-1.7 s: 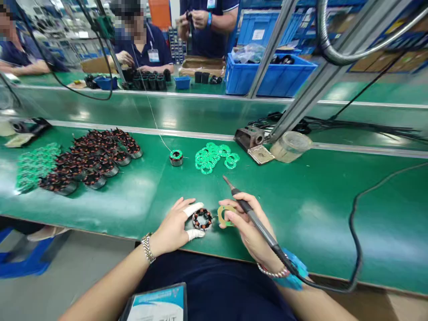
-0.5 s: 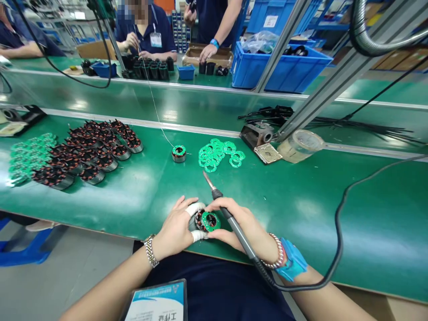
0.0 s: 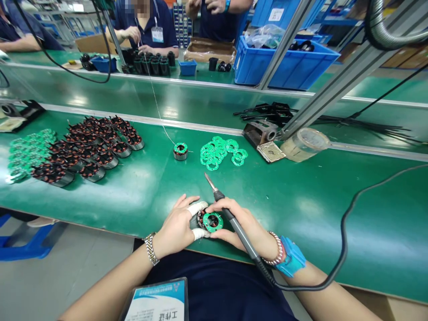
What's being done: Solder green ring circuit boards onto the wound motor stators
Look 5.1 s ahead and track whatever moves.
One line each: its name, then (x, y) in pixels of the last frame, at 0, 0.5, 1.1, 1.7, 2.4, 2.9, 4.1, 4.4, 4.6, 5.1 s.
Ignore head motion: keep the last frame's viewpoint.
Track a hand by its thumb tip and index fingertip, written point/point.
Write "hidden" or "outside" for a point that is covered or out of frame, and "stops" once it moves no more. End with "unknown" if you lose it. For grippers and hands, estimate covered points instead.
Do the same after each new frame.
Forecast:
soldering iron: (234, 223) (229, 225) (227, 227) (256, 243) (243, 240) (223, 229) (239, 231) (227, 222) (230, 227) (274, 259)
wound motor stator: (202, 219) (202, 219) (202, 219) (208, 220) (206, 220) (208, 221) (212, 221) stops
left hand: (209, 231)/(210, 206) (208, 229)/(208, 204) (207, 229)/(210, 202) (204, 236)/(204, 198) (212, 225)/(210, 205) (190, 223)/(193, 213) (211, 218)/(205, 217) (212, 218)/(206, 216) (211, 215)/(207, 216) (209, 212)/(204, 216)
right hand: (209, 234)/(210, 211) (208, 227)/(213, 211) (206, 227)/(211, 215) (235, 235)/(239, 230) (229, 229)/(226, 223) (203, 230)/(208, 211) (214, 226)/(214, 211) (213, 211)/(207, 209) (216, 212)/(210, 208) (244, 241)/(237, 229)

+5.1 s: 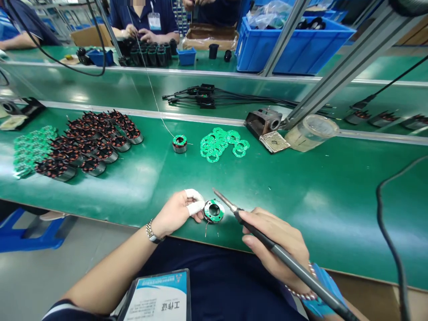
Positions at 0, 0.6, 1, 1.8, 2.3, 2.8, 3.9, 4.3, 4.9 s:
soldering iron: (274, 248) (277, 242) (275, 233) (240, 230) (232, 227) (227, 223) (276, 240) (269, 234) (235, 222)
green ring circuit board: (214, 210) (214, 210) (213, 210) (213, 215) (208, 214) (207, 216) (211, 215) stops
left hand: (209, 203)/(204, 207) (208, 202)/(203, 206) (209, 203)/(204, 205) (209, 214)/(204, 215) (209, 214)/(204, 216) (210, 213)/(203, 216) (205, 212)/(201, 214) (206, 212)/(201, 213) (200, 228)/(203, 225)
right hand: (244, 230)/(236, 218) (243, 224)/(231, 221) (245, 216)/(238, 207) (217, 221)/(215, 206) (213, 214)/(208, 208) (212, 209)/(204, 199) (241, 225)/(230, 224) (238, 218)/(230, 213) (217, 222)/(207, 211)

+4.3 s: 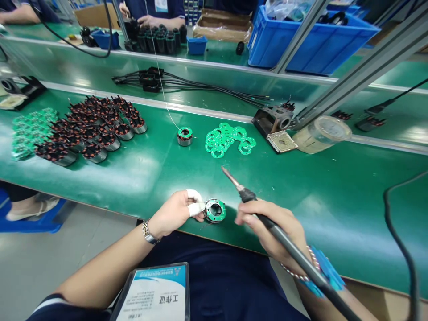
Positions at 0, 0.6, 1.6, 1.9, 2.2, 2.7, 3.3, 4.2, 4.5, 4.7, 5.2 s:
soldering iron: (278, 234) (239, 219) (226, 218) (252, 230) (278, 260) (273, 259) (278, 258) (230, 222) (231, 222) (231, 222) (230, 225)
left hand: (210, 206)/(204, 208) (201, 222)/(205, 219) (208, 208)/(201, 213) (205, 208)/(200, 213) (203, 208)/(199, 212) (204, 208)/(200, 212) (203, 207)/(200, 212) (198, 206)/(196, 210) (189, 209)/(196, 205) (192, 211)/(198, 208) (194, 222)/(204, 207)
right hand: (244, 215)/(236, 209) (220, 217)/(211, 206) (212, 204)/(206, 195) (227, 211)/(224, 207) (247, 237)/(235, 227) (240, 235)/(226, 228) (245, 236)/(233, 228) (211, 219)/(210, 207) stops

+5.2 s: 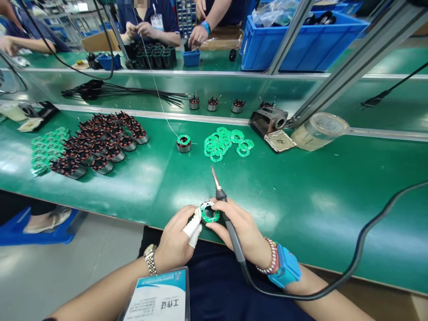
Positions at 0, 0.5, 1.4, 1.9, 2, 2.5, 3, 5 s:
soldering iron: (230, 227) (242, 226) (239, 225) (246, 228) (246, 227) (258, 211) (270, 195) hidden
wound motor stator: (209, 214) (218, 217) (217, 215) (220, 217) (219, 217) (217, 216) (184, 159) (182, 107)
green ring circuit board: (210, 211) (220, 215) (219, 212) (222, 215) (221, 215) (219, 214) (184, 155) (182, 102)
stator with green ring board: (183, 144) (183, 144) (183, 144) (183, 144) (183, 144) (183, 144) (188, 143) (243, 37)
left hand: (197, 227)/(205, 211) (202, 223)/(208, 211) (205, 225)/(212, 212) (208, 216)/(214, 212) (210, 213)/(213, 210) (208, 224)/(216, 214) (191, 166)/(192, 134) (183, 97)/(180, 95)
right hand: (211, 220)/(210, 208) (220, 225)/(218, 207) (217, 221)/(215, 204) (225, 225)/(223, 207) (226, 224)/(223, 207) unknown

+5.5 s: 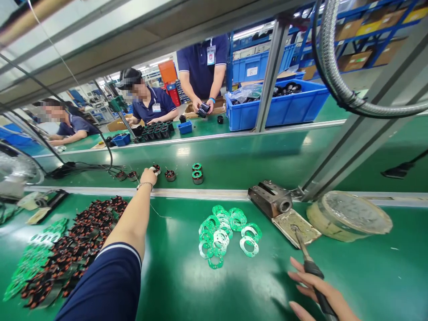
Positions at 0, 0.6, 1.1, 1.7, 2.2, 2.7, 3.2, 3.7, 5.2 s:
soldering iron: hidden (318, 305) (268, 273) (247, 272) outside outside outside outside outside
wound motor stator: (171, 176) (164, 176) (165, 260) outside outside outside outside outside outside
wound motor stator: (156, 169) (156, 174) (160, 231) (127, 288) stops
green ring circuit board: (249, 246) (249, 246) (249, 246) (238, 261) outside outside outside outside outside
left hand: (158, 172)/(156, 169) (167, 178)/(164, 175) (167, 258)/(172, 247) outside/(136, 310) outside outside/(158, 318) outside outside outside

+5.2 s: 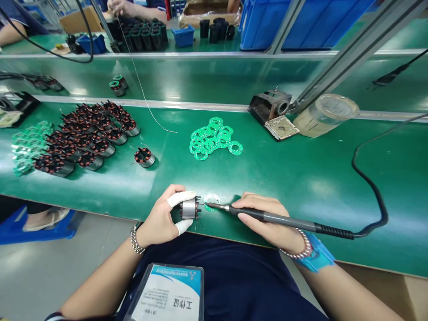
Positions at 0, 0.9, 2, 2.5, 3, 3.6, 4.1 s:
soldering iron: (267, 217) (267, 217) (312, 186) (351, 142) (266, 227) (264, 211) (236, 212)
wound motor stator: (189, 209) (190, 209) (190, 209) (189, 209) (202, 207) stops
green ring circuit board: (212, 202) (212, 202) (212, 202) (212, 202) (233, 207) (230, 201) (213, 206)
left hand: (187, 216)/(196, 195) (190, 216)/(196, 193) (188, 215)/(196, 195) (187, 216)/(196, 194) (205, 220)/(205, 192) (209, 216)/(207, 191) (209, 216)/(208, 191)
right hand: (238, 210)/(232, 210) (236, 210)/(229, 209) (278, 171)/(273, 163) (331, 122)/(333, 114) (240, 213)/(234, 211) (234, 211)/(239, 191) (209, 217)/(212, 192)

